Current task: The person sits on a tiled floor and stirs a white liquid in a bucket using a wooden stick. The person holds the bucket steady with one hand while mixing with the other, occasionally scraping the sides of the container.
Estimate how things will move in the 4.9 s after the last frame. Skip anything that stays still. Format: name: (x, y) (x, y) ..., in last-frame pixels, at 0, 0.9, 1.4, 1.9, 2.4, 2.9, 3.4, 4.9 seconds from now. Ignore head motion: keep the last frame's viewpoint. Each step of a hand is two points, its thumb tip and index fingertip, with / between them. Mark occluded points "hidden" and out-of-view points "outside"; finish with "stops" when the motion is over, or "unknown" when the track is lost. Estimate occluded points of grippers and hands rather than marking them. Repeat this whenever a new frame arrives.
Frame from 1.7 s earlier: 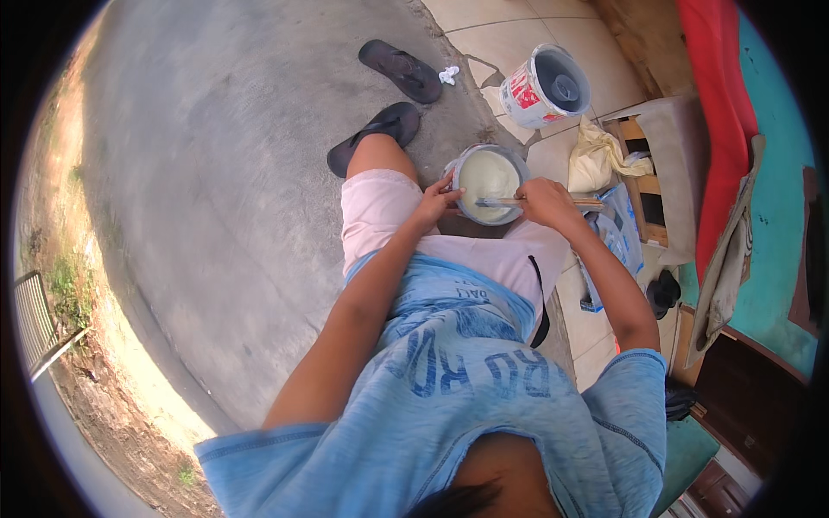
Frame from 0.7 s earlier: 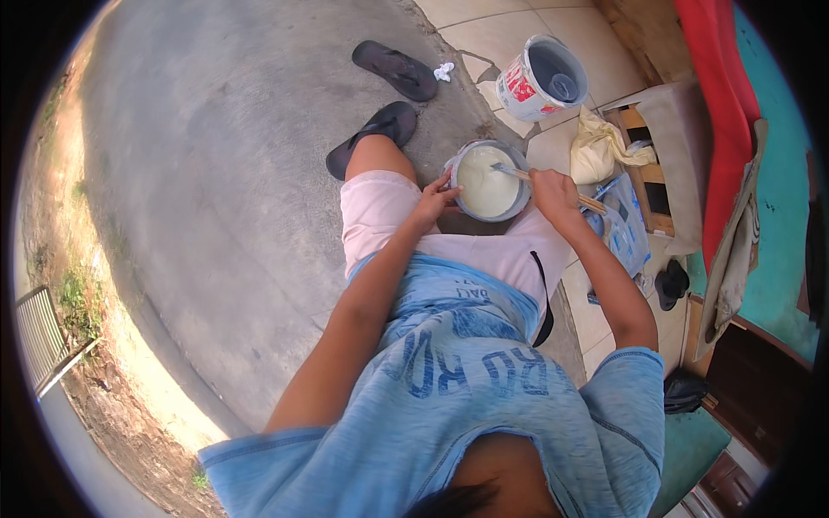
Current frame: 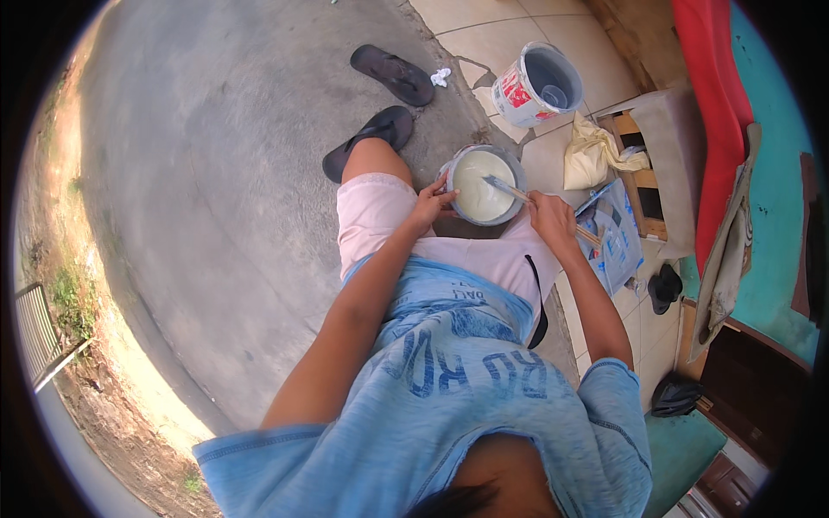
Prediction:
right hand: (532, 208)/(533, 202) (536, 210)/(535, 208) (553, 217)/(553, 210) (529, 204)/(521, 201) (528, 215)/(524, 213) (538, 203)/(538, 200) (533, 189)/(531, 187) (544, 197)/(541, 196)

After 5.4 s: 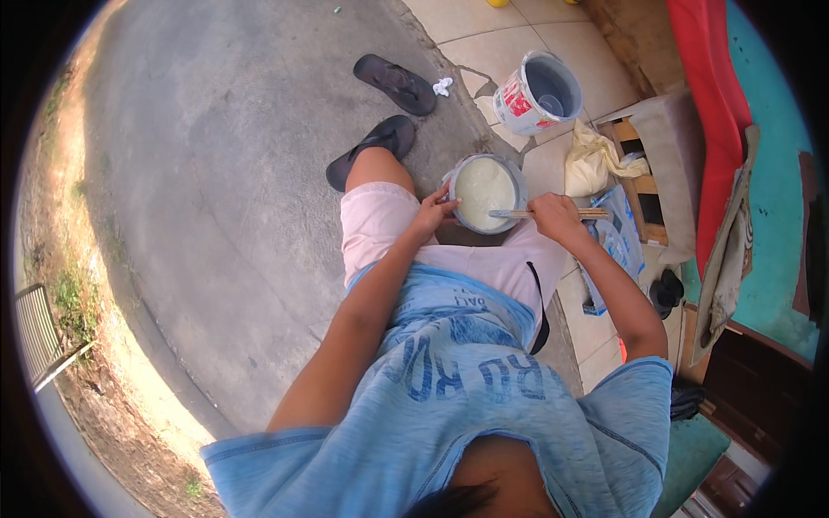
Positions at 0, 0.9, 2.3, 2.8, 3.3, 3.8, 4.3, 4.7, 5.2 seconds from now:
wooden stirring stick: (544, 214) (531, 200) (535, 222) (524, 222) (523, 209) (528, 203) (535, 200) (547, 210) (547, 208)
right hand: (540, 215)/(538, 214) (530, 202)/(521, 196) (535, 222)/(532, 222) (521, 221)/(516, 218) (519, 212)/(512, 205) (524, 205)/(520, 203) (531, 202)/(529, 200) (543, 211)/(541, 210) (543, 208)/(538, 203)

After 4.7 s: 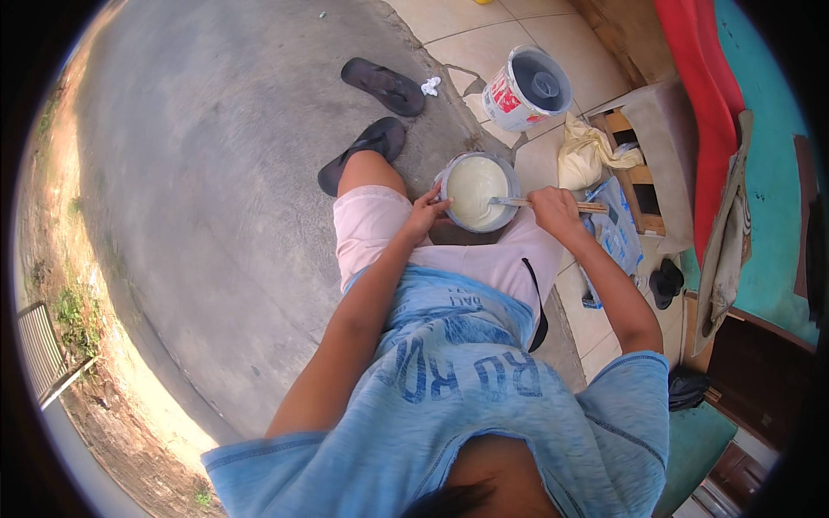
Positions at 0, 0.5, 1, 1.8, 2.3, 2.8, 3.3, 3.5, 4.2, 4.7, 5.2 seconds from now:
wooden stirring stick: (540, 205) (541, 203) (536, 207) (501, 181) (534, 203) (523, 183) (524, 215) (525, 194) (521, 190) (524, 213) (534, 223)
right hand: (536, 205)/(534, 204) (536, 203)/(532, 198) (536, 209)/(533, 209) (492, 190)/(492, 192) (528, 202)/(526, 202) (515, 183)/(513, 183) (517, 213)/(515, 210) (520, 195)/(518, 195) (515, 190)/(514, 190) (519, 210)/(518, 209) (528, 220)/(528, 219)

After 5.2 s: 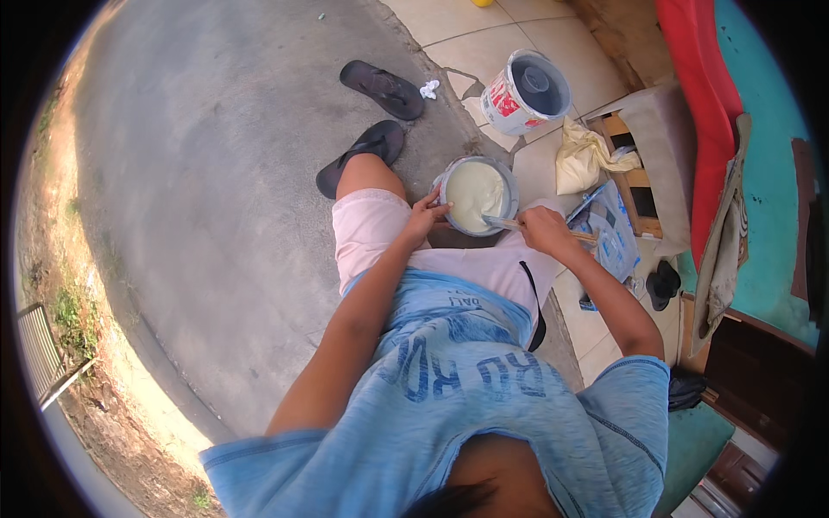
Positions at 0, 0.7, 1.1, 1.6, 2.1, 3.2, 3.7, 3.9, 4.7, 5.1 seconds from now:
wooden stirring stick: (532, 229) (527, 228) (525, 234) (552, 246) (535, 201) (528, 211) (510, 196) (526, 215) (518, 225) (532, 175)
left hand: (451, 205)/(443, 189) (451, 205)/(443, 187) (450, 205)/(442, 188) (438, 200)/(451, 201) (439, 193)/(447, 196) stops
right hand: (527, 226)/(527, 225) (525, 226)/(521, 221) (546, 252)/(545, 245) (573, 266)/(573, 252) (530, 202)/(527, 196) (526, 215)/(525, 211) (505, 203)/(502, 198) (526, 218)/(524, 218) (513, 231)/(512, 227) (526, 178)/(527, 178)

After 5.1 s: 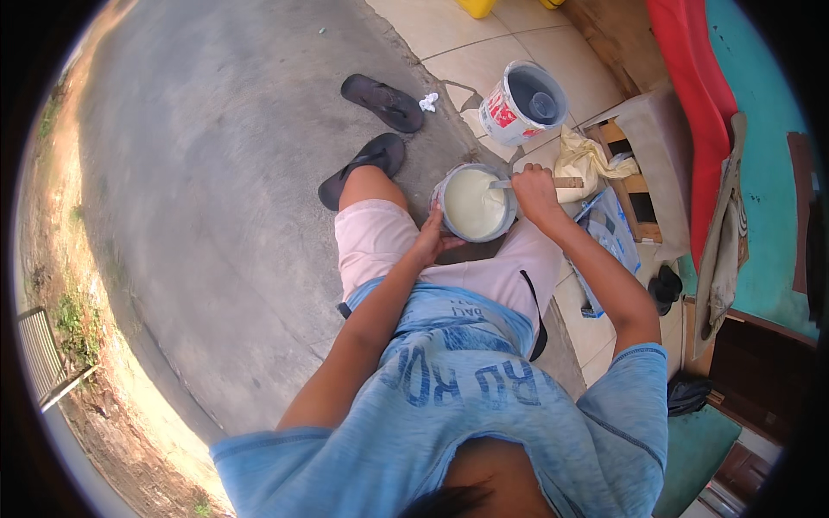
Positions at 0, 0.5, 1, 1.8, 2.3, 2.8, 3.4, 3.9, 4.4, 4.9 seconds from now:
wooden stirring stick: (530, 184) (467, 206) (466, 225) (485, 194) (465, 211) (483, 208) (478, 187) (475, 208) (459, 181) (488, 202)
left hand: (439, 204)/(447, 207) (474, 207)/(471, 164) (474, 216)/(459, 238) (512, 182)/(501, 205) (488, 191)/(480, 220) (499, 195)/(493, 220) (492, 169)/(479, 198) (500, 182)/(490, 213) (463, 162)/(458, 192) (505, 180)/(493, 211)
right hand: (524, 187)/(525, 187) (454, 225)/(457, 223) (463, 227)/(476, 224) (461, 177)/(464, 189) (426, 210)/(434, 213) (444, 210)/(456, 211) (439, 188)/(442, 192) (442, 210)/(440, 216) (425, 188)/(432, 190) (453, 202)/(457, 205)

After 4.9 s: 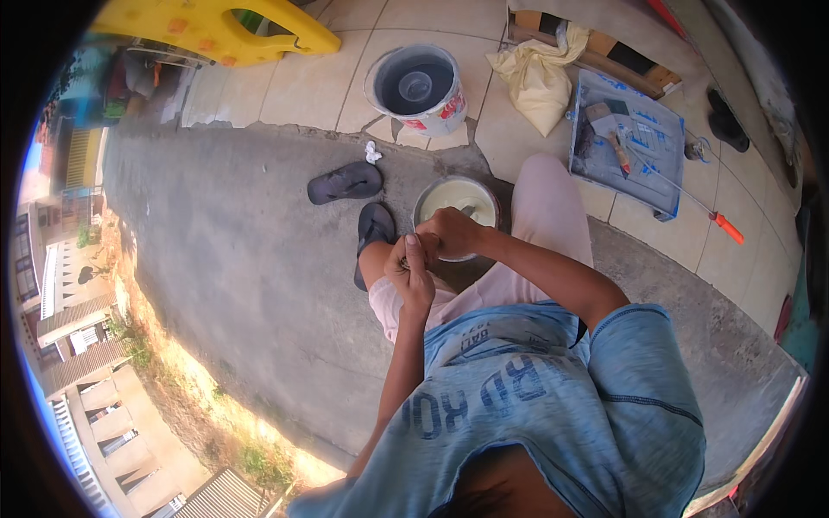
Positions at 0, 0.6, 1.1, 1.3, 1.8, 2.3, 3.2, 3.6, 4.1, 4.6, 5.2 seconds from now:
wooden stirring stick: (437, 237) (441, 244) (430, 258) (443, 235) (443, 248) (435, 253) (426, 236) (444, 237) (436, 258) (403, 229) (444, 226)
left hand: (406, 235)/(427, 260) (410, 239)/(431, 262) (403, 256)/(422, 281) (414, 236)/(433, 262) (414, 240)/(436, 268) (415, 242)/(432, 268) (401, 234)/(423, 257) (417, 230)/(436, 258) (419, 250)/(434, 272) (369, 228)/(387, 255) (412, 208)/(433, 234)
right hand: (420, 250)/(430, 245) (422, 257)/(433, 257) (413, 273)/(421, 269) (426, 251)/(435, 245) (423, 260)/(432, 257) (418, 265)/(428, 261) (409, 247)/(419, 243) (424, 248)/(432, 243) (419, 270)/(429, 266) (381, 242)/(397, 239) (422, 234)/(427, 232)

